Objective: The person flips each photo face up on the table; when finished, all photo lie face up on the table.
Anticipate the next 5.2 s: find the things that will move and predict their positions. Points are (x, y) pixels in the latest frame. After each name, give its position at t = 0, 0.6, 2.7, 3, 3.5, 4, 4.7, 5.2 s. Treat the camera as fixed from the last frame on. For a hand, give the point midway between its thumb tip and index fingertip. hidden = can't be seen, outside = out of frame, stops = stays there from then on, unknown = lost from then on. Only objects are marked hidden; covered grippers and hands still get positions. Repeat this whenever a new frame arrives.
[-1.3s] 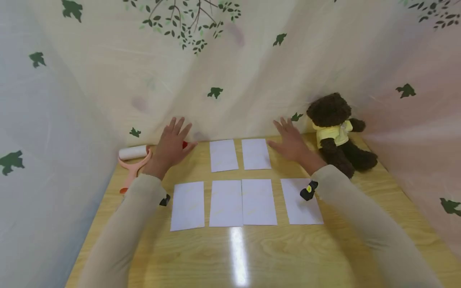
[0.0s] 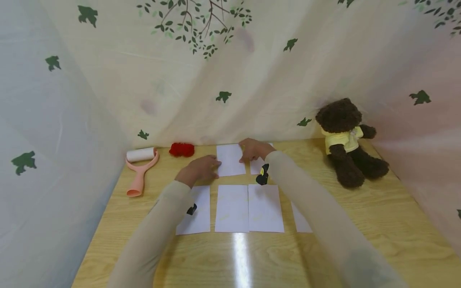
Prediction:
ramen bowl photo: (230, 160) (230, 160) (218, 162) stops
left hand: (221, 170) (222, 170) (202, 163) (221, 164) (233, 164) (253, 163) (254, 169) (254, 169)
right hand: (240, 152) (238, 153) (233, 148) (262, 143) (268, 148) (269, 148) (268, 147) (273, 141)

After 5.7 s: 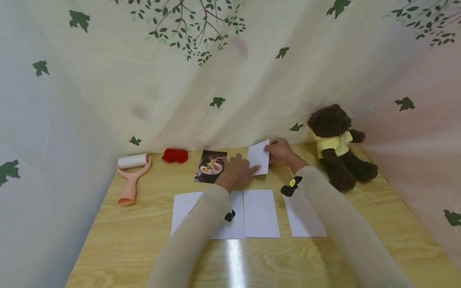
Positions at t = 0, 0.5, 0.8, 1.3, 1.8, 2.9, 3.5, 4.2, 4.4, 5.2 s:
left hand: (254, 166) (265, 161) (262, 158) (246, 164) (213, 177) (180, 222) (180, 220) (180, 222) (181, 221) (192, 211)
right hand: (266, 149) (269, 145) (264, 139) (258, 160) (246, 157) (205, 205) (204, 203) (203, 203) (204, 204) (199, 190)

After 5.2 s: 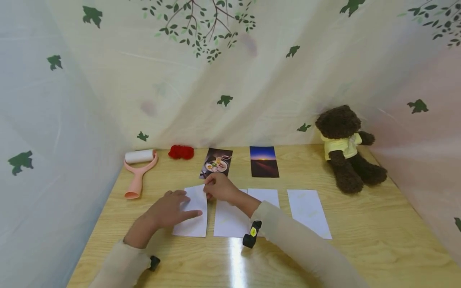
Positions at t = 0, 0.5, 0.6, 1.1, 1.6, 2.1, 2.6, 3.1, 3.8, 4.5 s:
left hand: (196, 208) (200, 211) (198, 212) (181, 205) (177, 212) (201, 210) (227, 219) (222, 222) stops
right hand: (204, 187) (206, 181) (206, 181) (201, 186) (199, 198) (224, 193) (247, 202) (244, 199) stops

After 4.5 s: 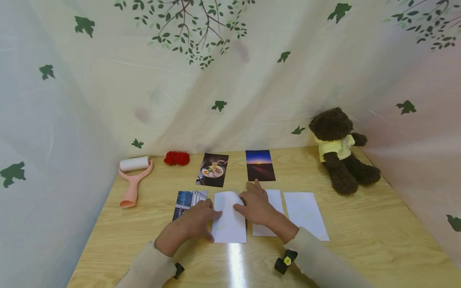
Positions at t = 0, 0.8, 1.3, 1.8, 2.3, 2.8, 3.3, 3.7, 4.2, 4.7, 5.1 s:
steak plate photo: (229, 217) (230, 215) (231, 212) (227, 204) (227, 211) stops
left hand: (220, 227) (231, 221) (237, 214) (229, 207) (213, 213) (214, 214) (245, 215) (258, 220) (259, 225) stops
right hand: (238, 202) (239, 191) (240, 188) (239, 181) (232, 197) (234, 201) (265, 196) (275, 200) (275, 198) (275, 195) (278, 194)

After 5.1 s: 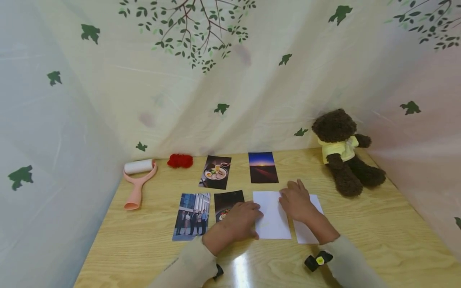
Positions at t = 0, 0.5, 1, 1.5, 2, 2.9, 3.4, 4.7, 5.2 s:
pink sky silhouettes photo: (272, 214) (272, 214) (271, 214) (272, 213) (271, 209) (270, 207) (268, 212) (265, 207) (265, 207)
white-backed photo of people: (308, 218) (308, 218) (308, 218) (308, 218) (308, 218) (308, 218) (308, 218) (307, 213) (306, 208)
left hand: (261, 228) (262, 228) (261, 229) (262, 229) (271, 218) (268, 207) (252, 216) (297, 220) (299, 222)
right hand: (281, 196) (279, 196) (276, 198) (277, 191) (276, 183) (268, 186) (265, 197) (309, 203) (311, 202)

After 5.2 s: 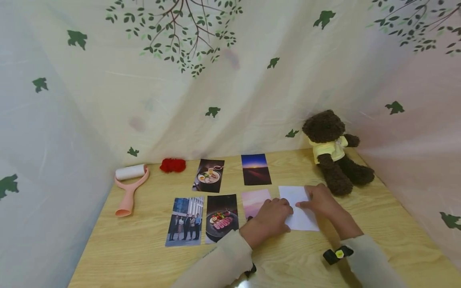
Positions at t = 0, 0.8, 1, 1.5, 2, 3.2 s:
left hand: (292, 223) (289, 222) (289, 222) (288, 222) (288, 220) (291, 197)
right hand: (303, 202) (303, 195) (303, 195) (303, 195) (304, 180) (290, 192)

